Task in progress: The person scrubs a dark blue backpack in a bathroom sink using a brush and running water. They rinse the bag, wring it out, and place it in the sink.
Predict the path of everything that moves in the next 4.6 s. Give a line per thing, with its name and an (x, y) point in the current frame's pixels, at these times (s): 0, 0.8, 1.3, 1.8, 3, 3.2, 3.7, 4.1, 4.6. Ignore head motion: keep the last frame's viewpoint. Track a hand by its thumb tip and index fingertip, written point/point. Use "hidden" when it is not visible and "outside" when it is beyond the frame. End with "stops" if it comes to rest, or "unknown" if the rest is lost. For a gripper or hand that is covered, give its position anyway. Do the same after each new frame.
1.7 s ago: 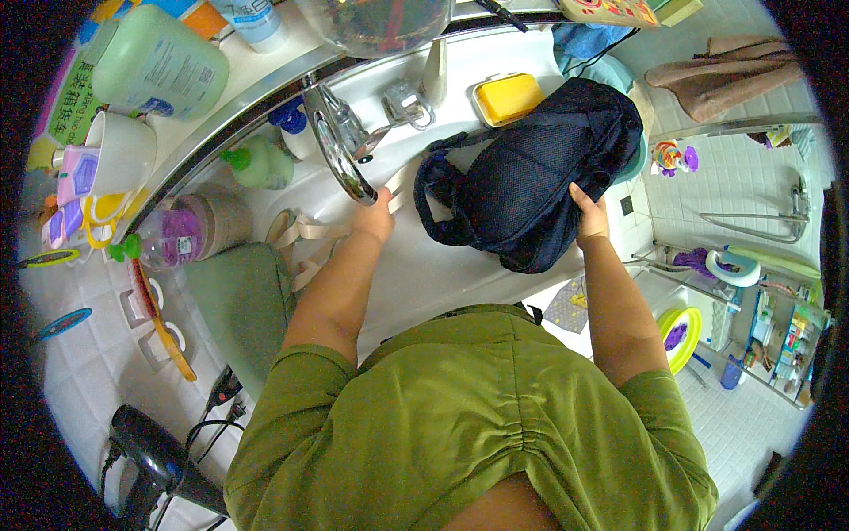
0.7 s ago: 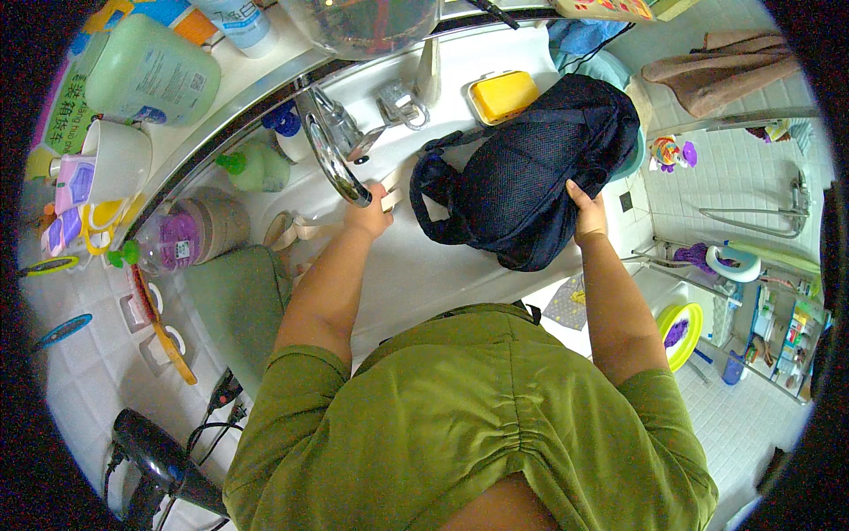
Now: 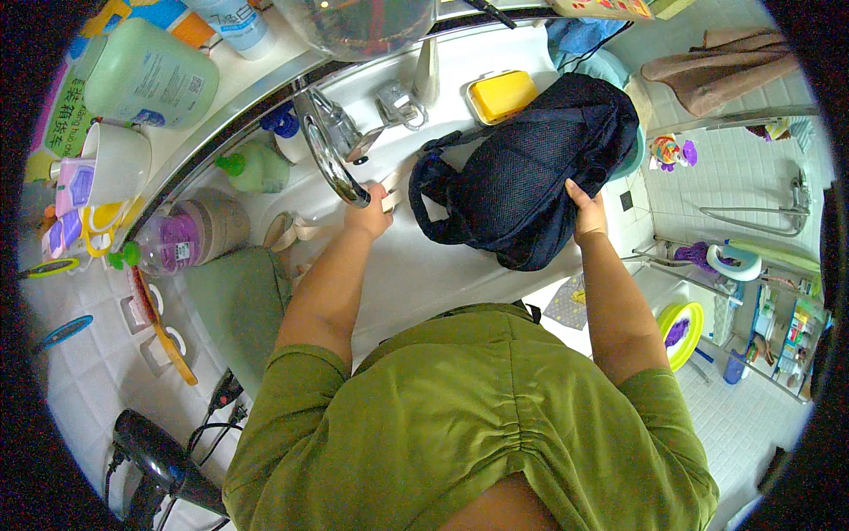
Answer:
dark blue backpack: (537, 171) (537, 171) (537, 171) (536, 171) (529, 164) (528, 163) (527, 163) (523, 159) (555, 166)
green bag with beige straps: (243, 307) (243, 307) (243, 306) (243, 306) (243, 306) (243, 306) (243, 306) (243, 306) (263, 308)
chrome faucet handle: (365, 141) (365, 141) (365, 141) (365, 141) (349, 148) (345, 138) stops
left hand: (387, 214)/(381, 196) (367, 211)/(360, 203) (392, 229)/(391, 223) (402, 234)/(397, 208) (361, 176)/(358, 145) (383, 159)/(388, 145) (354, 222)/(344, 200) (334, 279)/(330, 250) (261, 335)/(220, 340)

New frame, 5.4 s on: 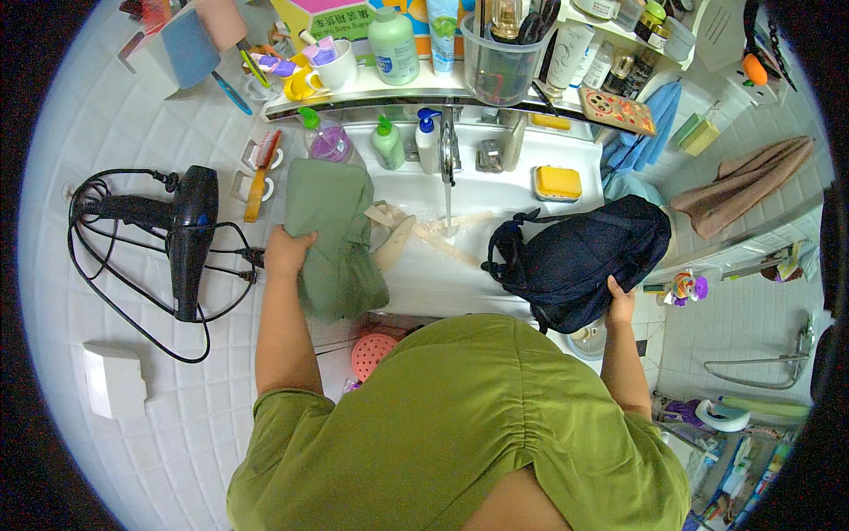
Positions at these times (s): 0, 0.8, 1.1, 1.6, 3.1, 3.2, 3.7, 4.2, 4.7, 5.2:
dark blue backpack: (586, 263) (584, 263) (591, 267) (627, 230) (568, 260) (568, 261) (568, 256) (566, 232) (487, 242) (370, 244)
green bag with beige straps: (334, 236) (441, 249) (443, 242) stops
left hand: (312, 236)/(289, 233) (404, 210)/(399, 216) (407, 207)/(383, 222) (467, 283)/(469, 241) (375, 190)/(373, 181) (370, 186)/(367, 176) (367, 196)/(359, 181) (409, 243)/(404, 199) (437, 270)/(446, 214) (310, 297)/(299, 277)
right hand: (609, 278)/(620, 266) (609, 277)/(618, 265) (614, 280)/(618, 270) (648, 263)/(668, 237) (583, 289)/(600, 265) (583, 290)/(601, 266) (580, 286)/(597, 261) (584, 275)/(605, 240) (482, 259)/(462, 232) (507, 248)/(504, 221)

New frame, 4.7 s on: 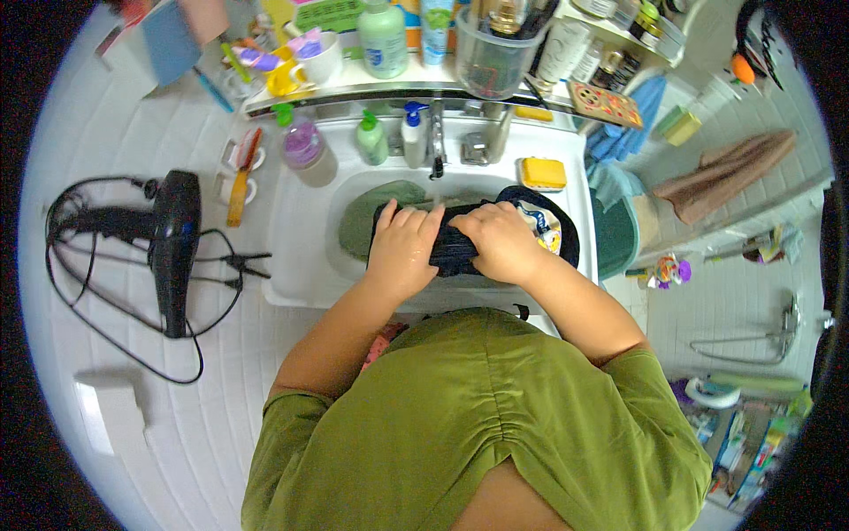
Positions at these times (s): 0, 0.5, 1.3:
dark blue backpack: (484, 236) (361, 242) (300, 259)
left hand: (434, 266)/(442, 210) (303, 301)/(289, 280) (272, 302)/(254, 289)
right hand: (479, 253)/(459, 228) (503, 242)/(500, 215) (503, 255)/(501, 237)

